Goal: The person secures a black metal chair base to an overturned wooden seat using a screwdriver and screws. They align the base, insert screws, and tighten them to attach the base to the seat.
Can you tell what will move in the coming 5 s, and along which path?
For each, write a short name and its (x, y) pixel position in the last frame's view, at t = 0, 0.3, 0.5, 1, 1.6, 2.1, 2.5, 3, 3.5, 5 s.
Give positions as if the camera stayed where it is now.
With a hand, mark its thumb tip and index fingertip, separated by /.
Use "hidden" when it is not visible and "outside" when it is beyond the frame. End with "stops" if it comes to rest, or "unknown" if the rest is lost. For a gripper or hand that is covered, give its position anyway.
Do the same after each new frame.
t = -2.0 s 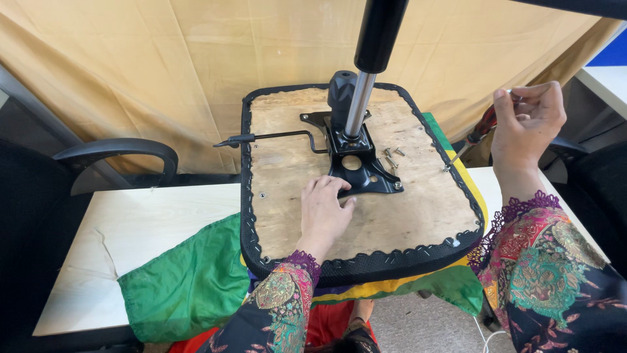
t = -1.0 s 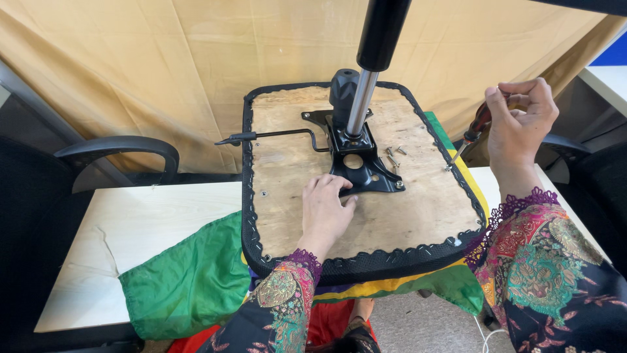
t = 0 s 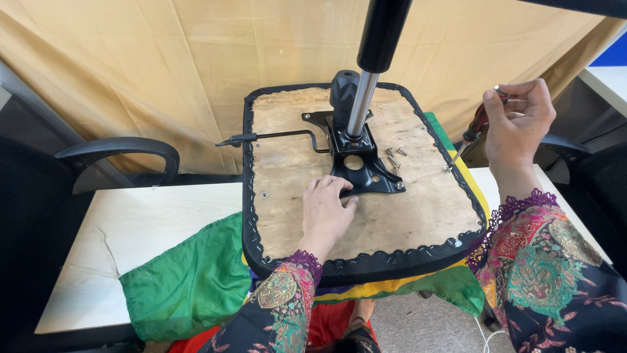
right hand: (489, 92)/(502, 93) (500, 92)/(501, 91) (490, 91)/(501, 93) (503, 98)/(508, 99) (505, 98)/(506, 97) (502, 91)/(505, 95) (485, 97)/(503, 99) (498, 91)/(507, 96) (510, 93)/(514, 96) (496, 92)/(513, 98)

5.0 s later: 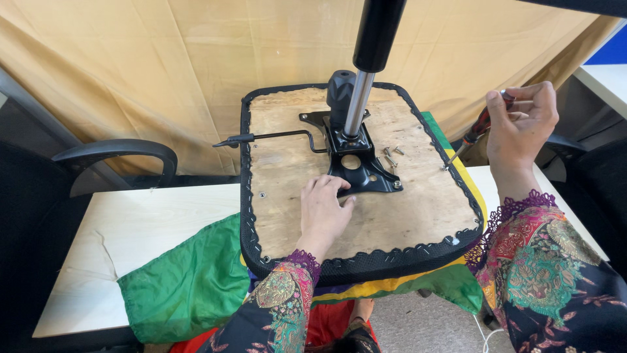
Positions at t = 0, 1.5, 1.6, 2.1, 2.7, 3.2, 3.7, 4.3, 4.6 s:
right hand: (492, 90)/(510, 95) (497, 94)/(517, 97) (495, 96)/(518, 103) (508, 93)/(516, 92) (493, 94)/(505, 92) (498, 96)/(506, 94) (506, 96)/(515, 92) (504, 94)/(514, 90) (491, 97)/(512, 97)

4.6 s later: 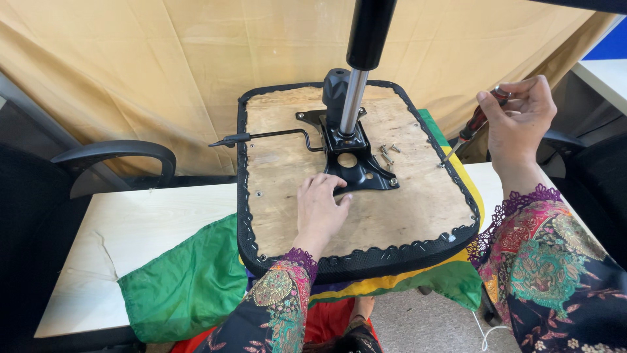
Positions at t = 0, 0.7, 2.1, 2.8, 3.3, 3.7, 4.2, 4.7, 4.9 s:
right hand: (485, 95)/(505, 94) (483, 94)/(506, 98) (495, 88)/(501, 90) (500, 90)/(505, 90) (499, 88)/(504, 91) (488, 97)/(507, 98) (481, 89)/(502, 91) (486, 91)/(497, 87) (479, 104)/(503, 101)

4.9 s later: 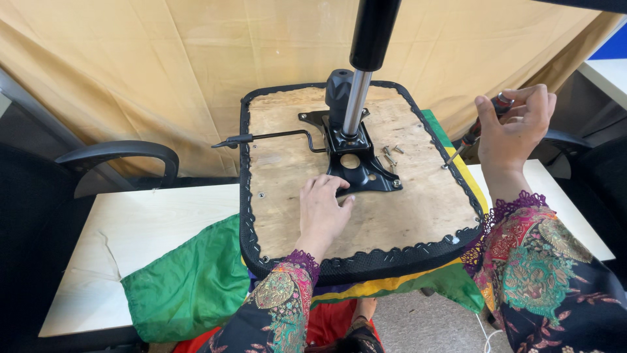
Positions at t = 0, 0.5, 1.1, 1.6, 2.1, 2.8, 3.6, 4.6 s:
red and black screwdriver: (475, 129) (475, 128) (476, 127) (473, 123) (475, 122) (486, 128) (437, 158) (424, 163)
silver screw: (394, 164) (394, 164) (394, 164) (394, 164) (394, 164) (394, 164) (394, 164) (382, 159)
right hand: (482, 104)/(507, 101) (485, 92)/(508, 95) (496, 88)/(508, 96) (489, 91)/(503, 84) (495, 95)/(510, 89) (502, 109)/(529, 103) (447, 168)/(459, 166) (382, 162)/(387, 159)

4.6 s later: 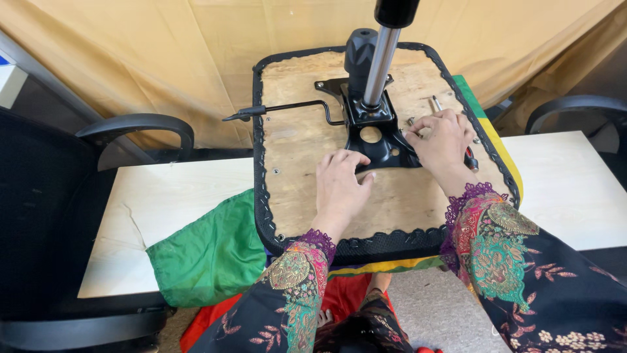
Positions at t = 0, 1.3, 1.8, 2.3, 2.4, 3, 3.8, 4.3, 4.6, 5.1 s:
silver screw: (407, 133) (387, 153) (416, 158) stops
left hand: (372, 177)/(367, 164) (370, 174)/(364, 163) (370, 173)/(365, 163) (391, 175)/(378, 160) (411, 173)/(385, 152) (456, 174)/(464, 170) (460, 176)/(466, 193) (454, 179)/(439, 190) (384, 148)/(424, 135) (411, 163)/(404, 135)
right hand: (406, 136)/(412, 133) (388, 149)/(392, 147) (414, 159)/(416, 152) (431, 113)/(431, 124) (468, 101)/(437, 105) (467, 102)/(422, 98) (353, 189)/(372, 189) (344, 166)/(369, 182) (443, 107)/(386, 103) (419, 130)/(393, 104)

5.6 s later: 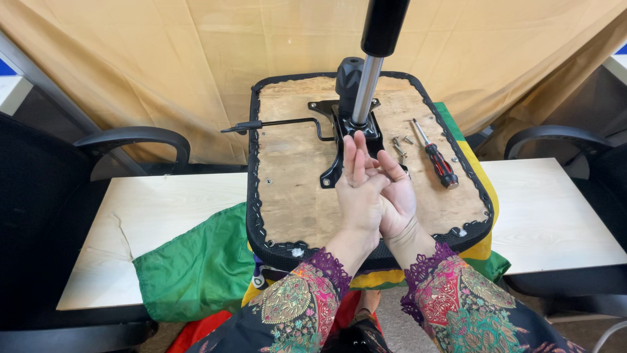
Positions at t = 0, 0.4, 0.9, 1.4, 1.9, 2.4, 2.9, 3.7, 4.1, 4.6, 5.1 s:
silver screw: (401, 151) (401, 151) (401, 151) (401, 151) (401, 151) (401, 151) (401, 151) (401, 151) (401, 151) (401, 151) (347, 168)
left hand: (385, 182)/(359, 143) (393, 177)/(381, 145) (368, 160)/(338, 143) (370, 136)/(387, 161) (364, 129)/(371, 174) (395, 153)/(399, 143) (367, 158)/(391, 148) (351, 200)/(326, 152) (345, 192)/(336, 171) (342, 193)/(334, 174) (333, 188)/(324, 168)
right hand: (385, 152)/(365, 136) (394, 156)/(385, 137) (384, 136)/(354, 142) (400, 129)/(340, 137) (402, 138)/(333, 139) (365, 150)/(363, 160) (359, 159)/(357, 172) (438, 141)/(439, 144) (416, 151)/(417, 147) (405, 150)/(409, 151) (356, 166)/(358, 158)

